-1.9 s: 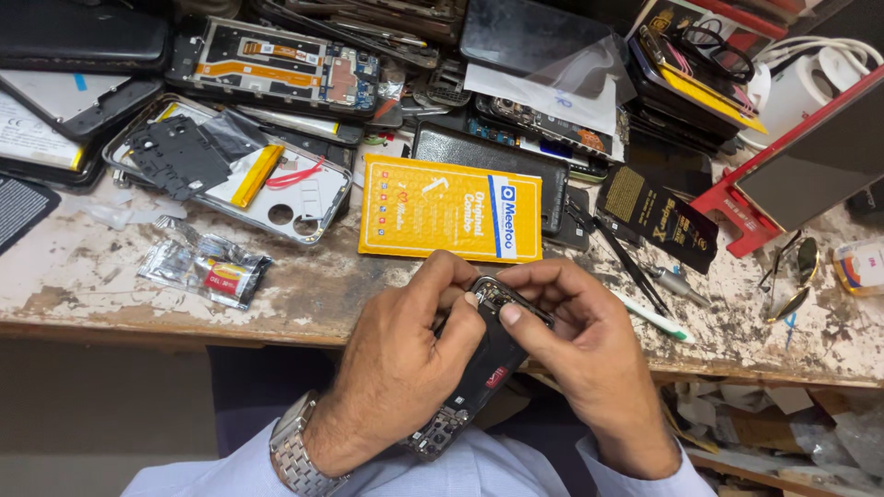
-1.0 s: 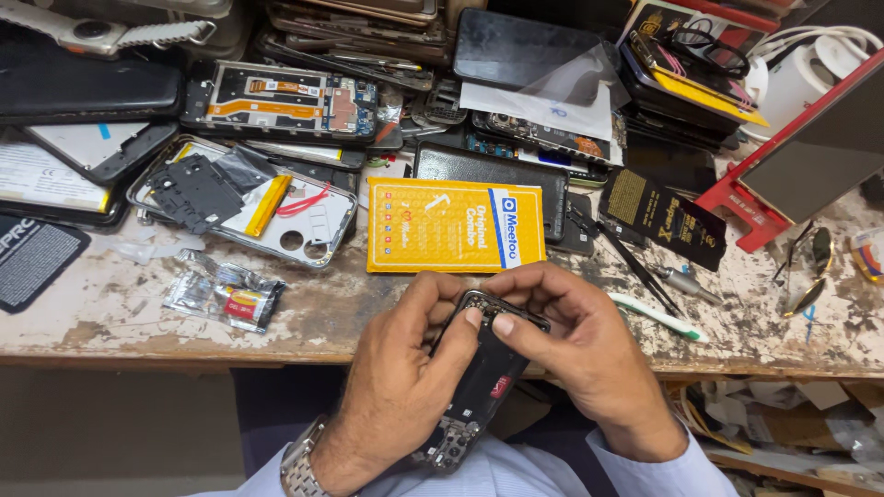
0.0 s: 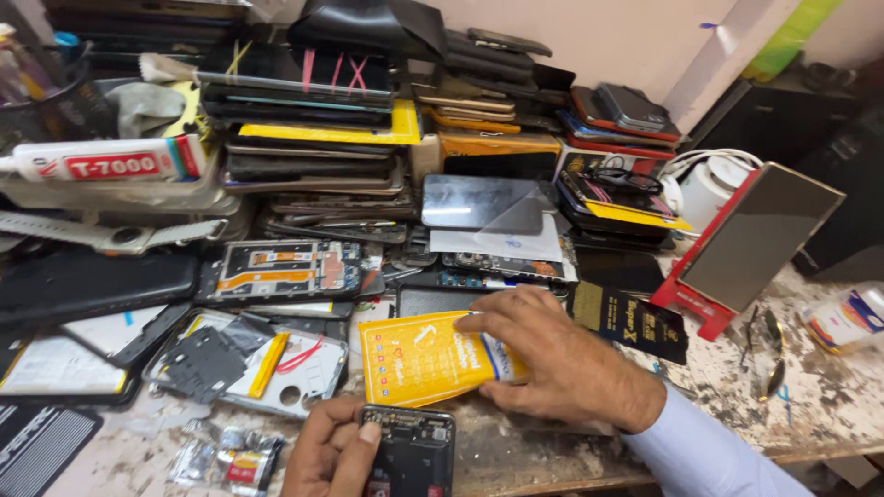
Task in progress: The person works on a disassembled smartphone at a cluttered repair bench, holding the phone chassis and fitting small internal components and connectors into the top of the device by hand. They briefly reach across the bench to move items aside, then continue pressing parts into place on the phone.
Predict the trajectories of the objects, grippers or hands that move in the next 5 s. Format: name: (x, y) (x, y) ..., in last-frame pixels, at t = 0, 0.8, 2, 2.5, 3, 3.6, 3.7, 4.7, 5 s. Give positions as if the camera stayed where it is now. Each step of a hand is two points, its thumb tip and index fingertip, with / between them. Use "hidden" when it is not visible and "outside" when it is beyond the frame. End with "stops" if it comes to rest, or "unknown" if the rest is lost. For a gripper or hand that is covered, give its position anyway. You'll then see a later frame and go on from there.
open black smartphone chassis: (407, 469) (402, 492) outside outside (395, 492) (397, 489) (397, 490) outside outside
yellow Meetoo packet: (439, 355) (493, 166) (502, 218) (486, 194) (497, 164) (485, 198) (481, 210) (484, 213) (493, 219)
left hand: (371, 429)/(369, 407) (364, 439)/(364, 421) (370, 441)/(374, 424) (369, 443)/(377, 427) (361, 441)/(365, 423) (361, 447)/(365, 428) (360, 445)/(364, 427) (365, 444)/(363, 429) (384, 435)/(381, 425)
right hand: (489, 391)/(464, 321) (505, 207)/(504, 144) (531, 301)/(513, 279) (468, 232)/(471, 228) (503, 174)/(503, 163) (483, 248)/(478, 179) (482, 255)/(467, 191) (502, 270)/(491, 213) (494, 429)/(486, 358)

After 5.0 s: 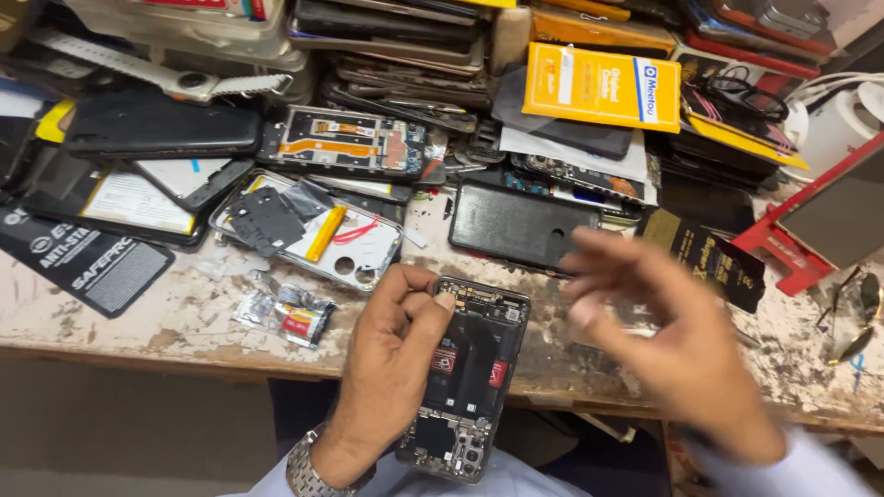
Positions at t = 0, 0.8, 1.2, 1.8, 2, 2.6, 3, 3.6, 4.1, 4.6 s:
open black smartphone chassis: (466, 378) (514, 396) (503, 402) (502, 404) (500, 405) (504, 401) (499, 399) (487, 404) (481, 409) (481, 413)
left hand: (449, 302)/(446, 293) (499, 341)/(491, 322) (489, 337)/(484, 322) (486, 343)/(477, 323) (483, 344)/(476, 321) (485, 339)/(479, 321) (484, 340)/(477, 323) (472, 335)/(467, 326) (478, 349)/(473, 328) (471, 371)/(469, 330)
right hand: (574, 317)/(576, 243) (544, 341)/(536, 317) (536, 342)/(553, 321) (535, 345)/(545, 331) (533, 347)/(544, 330) (539, 336)/(568, 311) (532, 336)/(535, 315) (516, 337)/(521, 315) (499, 334)/(500, 315) (486, 341)/(491, 317)

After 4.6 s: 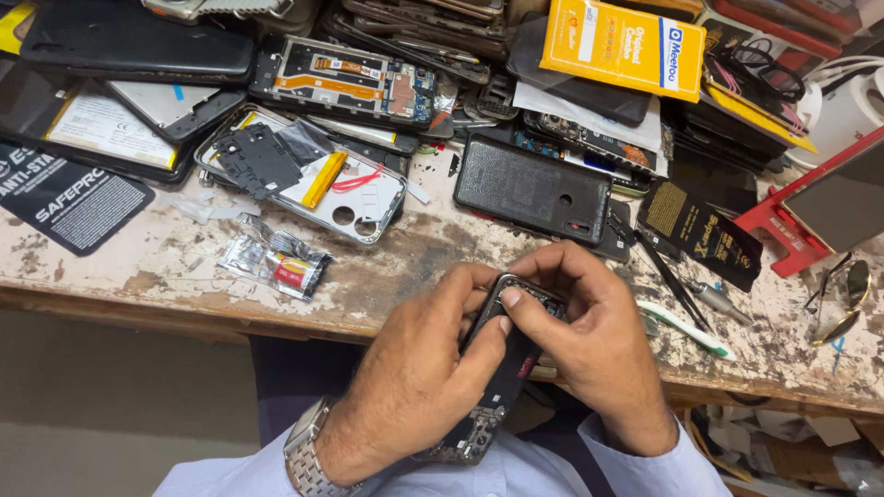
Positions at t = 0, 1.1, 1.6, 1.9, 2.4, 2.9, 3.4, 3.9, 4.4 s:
open black smartphone chassis: (504, 370) (484, 399) (486, 380) (467, 351) (458, 335) (375, 306) (437, 302) (429, 312) (438, 319)
black leather-textured phone case: (532, 191) (532, 191) (532, 191) (532, 191) (526, 186) (485, 289) (495, 311) stops
left hand: (499, 324)/(496, 283) (496, 345)/(493, 256) (496, 316)/(502, 288) (458, 285)/(463, 261) (443, 270)/(452, 249) (333, 234)/(340, 200) (398, 218)/(407, 198) (394, 231)/(403, 211) (401, 239)/(417, 218)
right hand: (510, 297)/(515, 273) (511, 310)/(523, 284) (504, 299)/(527, 271) (570, 249)/(567, 234) (562, 218)/(568, 207) (546, 322)/(550, 297) (618, 240)/(619, 235) (605, 203)/(617, 191) (602, 202)/(615, 187)

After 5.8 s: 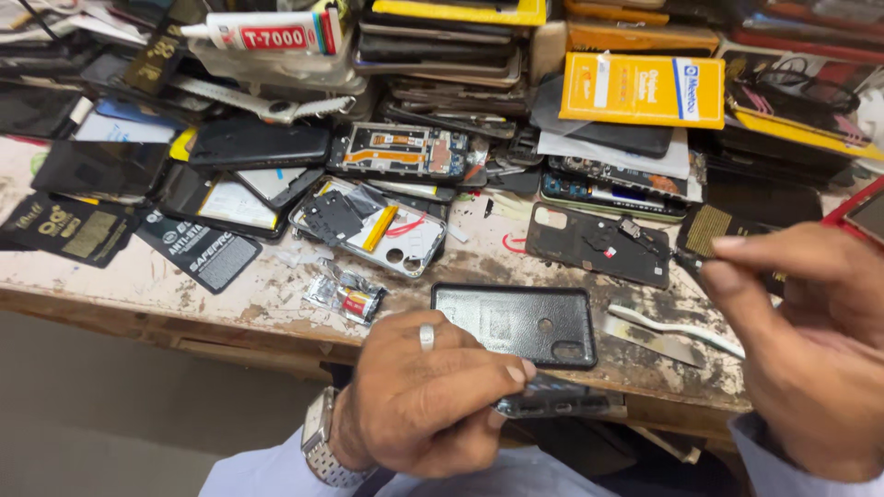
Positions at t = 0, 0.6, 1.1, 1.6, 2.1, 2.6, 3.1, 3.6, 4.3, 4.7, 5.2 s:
open black smartphone chassis: (546, 398) (604, 385) (596, 381) (588, 381) (575, 364) (455, 304) (434, 316) (434, 319) (431, 321) (438, 324) (443, 327)
small black speaker module: (639, 236) (639, 236) (639, 236) (639, 236) (639, 236) (639, 236) (624, 231) (647, 207) (649, 241) stops
tiny phone component: (702, 258) (674, 358) (623, 383) (609, 387) (639, 278) (654, 225) hidden hidden hidden hidden hidden
left hand: (491, 400)/(511, 373) (539, 374)/(571, 360) (563, 376)/(584, 357) (559, 376)/(583, 360) (553, 364)/(576, 338) (404, 248)/(399, 217) (401, 266)/(402, 245) (398, 269)/(402, 242) (396, 270)/(400, 243) (403, 272)/(407, 244) (410, 278)/(413, 249)
right hand: (711, 266)/(731, 251) (681, 400)/(706, 374) (629, 398)/(654, 381) (612, 393)/(643, 383) (605, 386)/(614, 382) (659, 222)/(668, 217) (605, 228)/(622, 219) (630, 209)/(645, 201) (597, 245)/(606, 232) (608, 238)/(602, 228) (617, 248)/(604, 231)

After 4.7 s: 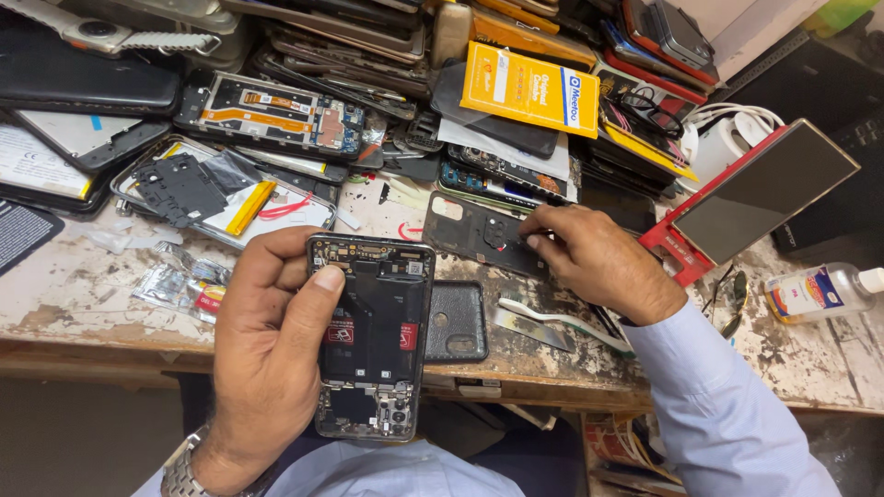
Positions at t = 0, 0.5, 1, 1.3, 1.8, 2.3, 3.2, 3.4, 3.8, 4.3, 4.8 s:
open black smartphone chassis: (370, 338) (377, 342) (371, 341) (374, 341) (388, 345) (404, 344) (451, 366) (463, 377) (466, 372) (462, 365) (458, 365)
small black speaker module: (539, 237) (540, 241) (524, 241) (539, 225) (551, 245) (574, 242) (588, 257) (585, 284) (520, 287) (484, 296) (482, 295)
left hand: (328, 277)/(331, 241) (337, 283)/(339, 247) (329, 284)/(335, 246) (332, 283)/(338, 247) (350, 280)/(355, 249) (373, 275)/(377, 247) (442, 299)/(447, 273) (462, 313)/(467, 293) (462, 313)/(465, 288) stops
right hand: (530, 241)/(523, 230) (536, 250)/(524, 233) (514, 246)/(521, 236) (532, 229)/(538, 226) (541, 250)/(539, 244) (589, 191)/(538, 217) (598, 254)/(600, 230) (594, 278)/(591, 241) (552, 300)/(566, 287) (520, 311)/(518, 295) (520, 305)/(517, 289)

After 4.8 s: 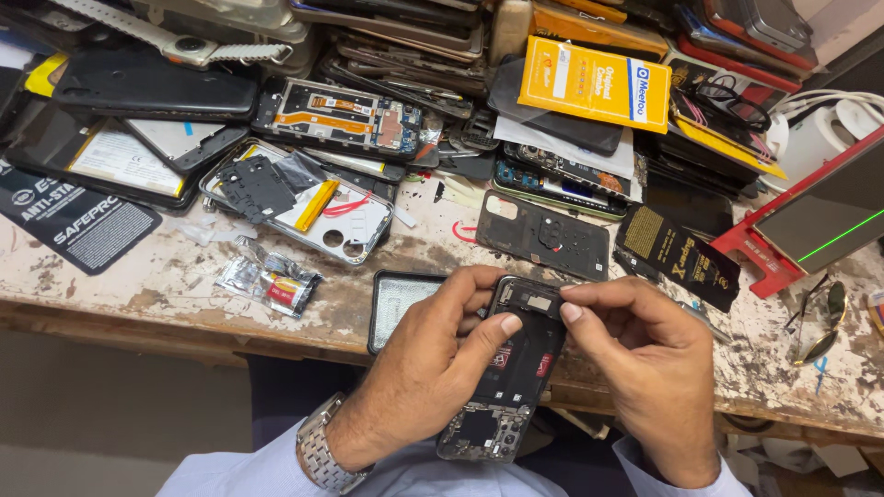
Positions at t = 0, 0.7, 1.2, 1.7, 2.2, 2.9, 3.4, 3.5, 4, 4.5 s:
open black smartphone chassis: (506, 370) (500, 366) (500, 365) (492, 366) (483, 359) (472, 375) (492, 345) (500, 329) (512, 319) (510, 314)
small black speaker module: (532, 300) (525, 297) (524, 296) (518, 290) (514, 295) (509, 292) (518, 298) stops
left hand: (511, 321)/(516, 286) (490, 307)/(505, 288) (494, 312)/(508, 281) (488, 314)/(504, 274) (480, 295)/(492, 268) (487, 325)/(492, 281) (495, 333)/(496, 281) (498, 333)/(496, 275) (500, 347)/(498, 289) (498, 343)/(498, 289)
right hand: (572, 311)/(570, 294) (564, 314)/(565, 295) (562, 311)/(563, 291) (555, 309)/(556, 284) (542, 313)/(549, 290) (532, 328)/(515, 298) (543, 335)/(525, 306) (543, 336)/(526, 308) (538, 342)/(527, 316) (532, 343)/(520, 314)

